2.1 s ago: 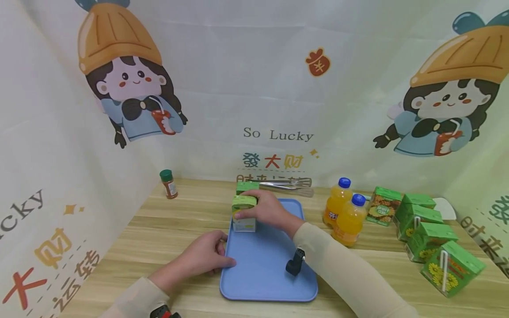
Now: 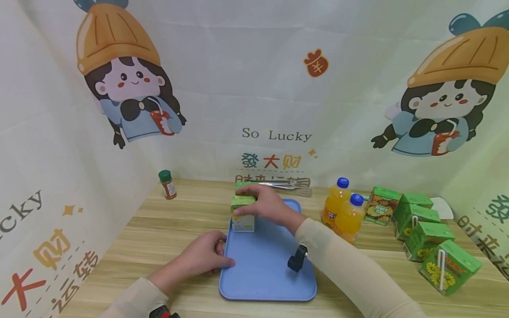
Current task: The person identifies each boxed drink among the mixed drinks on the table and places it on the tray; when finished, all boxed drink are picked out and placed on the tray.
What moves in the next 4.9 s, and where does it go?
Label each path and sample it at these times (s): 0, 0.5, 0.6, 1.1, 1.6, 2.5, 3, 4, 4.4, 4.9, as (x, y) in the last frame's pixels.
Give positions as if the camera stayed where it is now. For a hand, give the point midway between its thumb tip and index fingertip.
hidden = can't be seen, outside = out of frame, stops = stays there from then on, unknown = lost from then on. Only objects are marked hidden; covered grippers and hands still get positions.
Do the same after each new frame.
right hand: (230, 199) (230, 194) (230, 192) (231, 186) (230, 186) (232, 185) (242, 188) (282, 180) (302, 175) (333, 167)

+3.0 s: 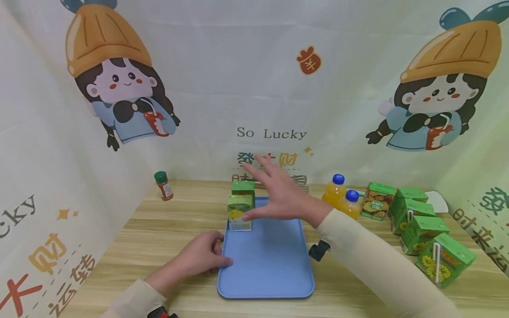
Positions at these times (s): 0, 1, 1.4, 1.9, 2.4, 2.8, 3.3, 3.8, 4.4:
right hand: (238, 187) (278, 178) (298, 173) (328, 164) (344, 164) (345, 176) (345, 182) (346, 188) (345, 192)

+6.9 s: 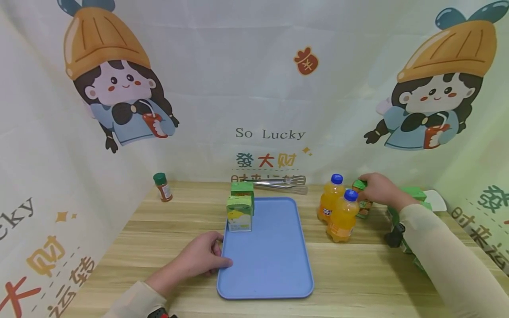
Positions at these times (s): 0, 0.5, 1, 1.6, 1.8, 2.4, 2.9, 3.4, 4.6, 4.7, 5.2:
green drink carton with brown picture: (363, 200) (361, 199) (360, 198) (361, 197) (362, 197) (362, 198) (360, 197) (361, 190) (361, 162) (360, 160) (350, 156)
right hand: (343, 190) (342, 186) (344, 184) (345, 185) (346, 186) (344, 186) (343, 186) (343, 177) (344, 148) (343, 146) (331, 144)

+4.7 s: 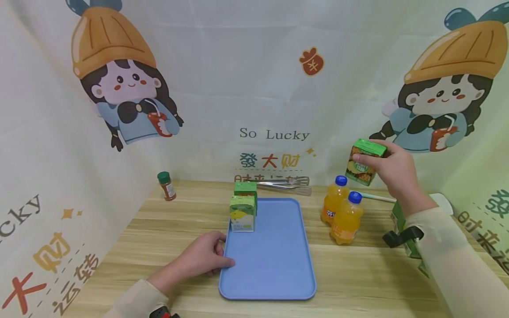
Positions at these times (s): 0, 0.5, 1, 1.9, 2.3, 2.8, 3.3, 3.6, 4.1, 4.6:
green drink carton with brown picture: (365, 162) (355, 158) (336, 165) (296, 199) (279, 213) (261, 227) (250, 232) (246, 231) (242, 233) (242, 233)
right hand: (348, 147) (336, 145) (318, 152) (279, 185) (263, 200) (246, 214) (236, 219) (232, 219) stops

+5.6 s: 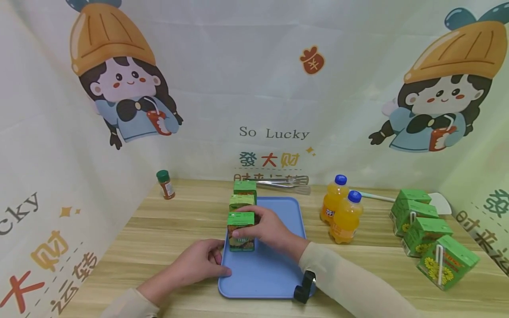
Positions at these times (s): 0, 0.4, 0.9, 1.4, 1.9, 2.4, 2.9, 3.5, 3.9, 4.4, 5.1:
right hand: (229, 218) (228, 215) (228, 210) (230, 201) (238, 198) (260, 197) (300, 196) (361, 202) (384, 210) (411, 224) (415, 229)

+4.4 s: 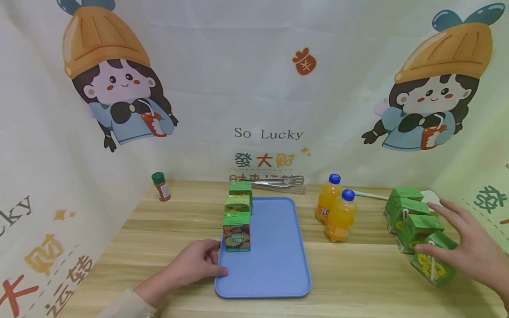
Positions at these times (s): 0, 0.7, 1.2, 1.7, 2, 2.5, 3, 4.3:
right hand: (404, 221) (408, 226) (416, 236) (413, 239) (414, 239) (413, 240) (415, 239) (410, 237)

